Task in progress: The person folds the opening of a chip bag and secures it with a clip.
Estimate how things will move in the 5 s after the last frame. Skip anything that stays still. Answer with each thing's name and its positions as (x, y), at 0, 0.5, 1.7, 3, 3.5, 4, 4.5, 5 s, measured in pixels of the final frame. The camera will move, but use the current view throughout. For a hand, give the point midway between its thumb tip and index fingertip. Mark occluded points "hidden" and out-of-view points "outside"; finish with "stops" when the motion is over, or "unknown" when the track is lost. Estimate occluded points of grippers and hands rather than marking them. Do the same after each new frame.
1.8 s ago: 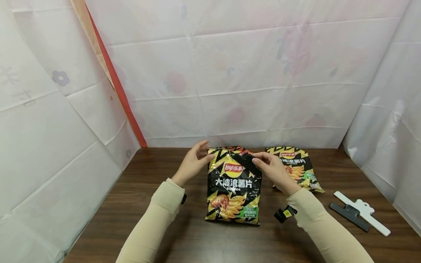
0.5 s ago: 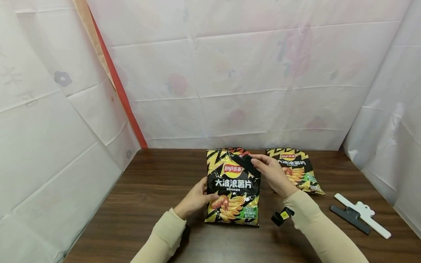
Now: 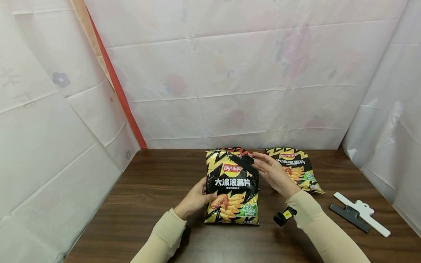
yellow and black chip bag with a black clip: (232, 188) (230, 188) (215, 184) (192, 176) (187, 170) (183, 167) stops
left hand: (212, 186) (210, 186) (194, 181) (170, 176) (165, 170) (162, 167) (163, 163) (161, 162)
right hand: (249, 157) (251, 167) (233, 180) (208, 172) (201, 167) (198, 165) (196, 164) (194, 165)

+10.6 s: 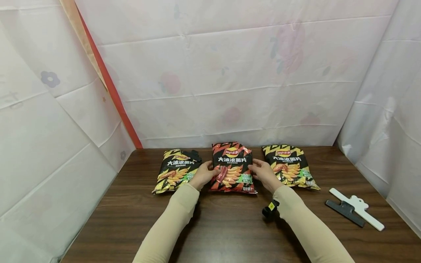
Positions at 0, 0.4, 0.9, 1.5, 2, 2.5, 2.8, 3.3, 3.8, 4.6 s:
red and black chip bag: (232, 168) (232, 169) (233, 170) (233, 173) (234, 176) (234, 180) (234, 182) stops
left hand: (210, 165) (211, 165) (212, 166) (212, 169) (213, 172) (214, 175) (214, 177) (213, 180) (213, 182) (209, 180)
right hand: (246, 162) (247, 162) (247, 162) (248, 164) (248, 168) (250, 172) (250, 174) (251, 175) (254, 164) (250, 164)

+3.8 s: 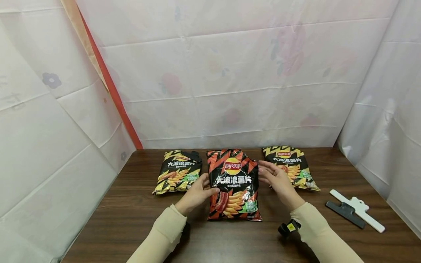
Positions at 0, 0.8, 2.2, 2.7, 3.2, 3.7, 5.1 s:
left hand: (212, 183) (209, 181) (201, 164) (204, 148) (217, 141) (232, 147) (232, 153)

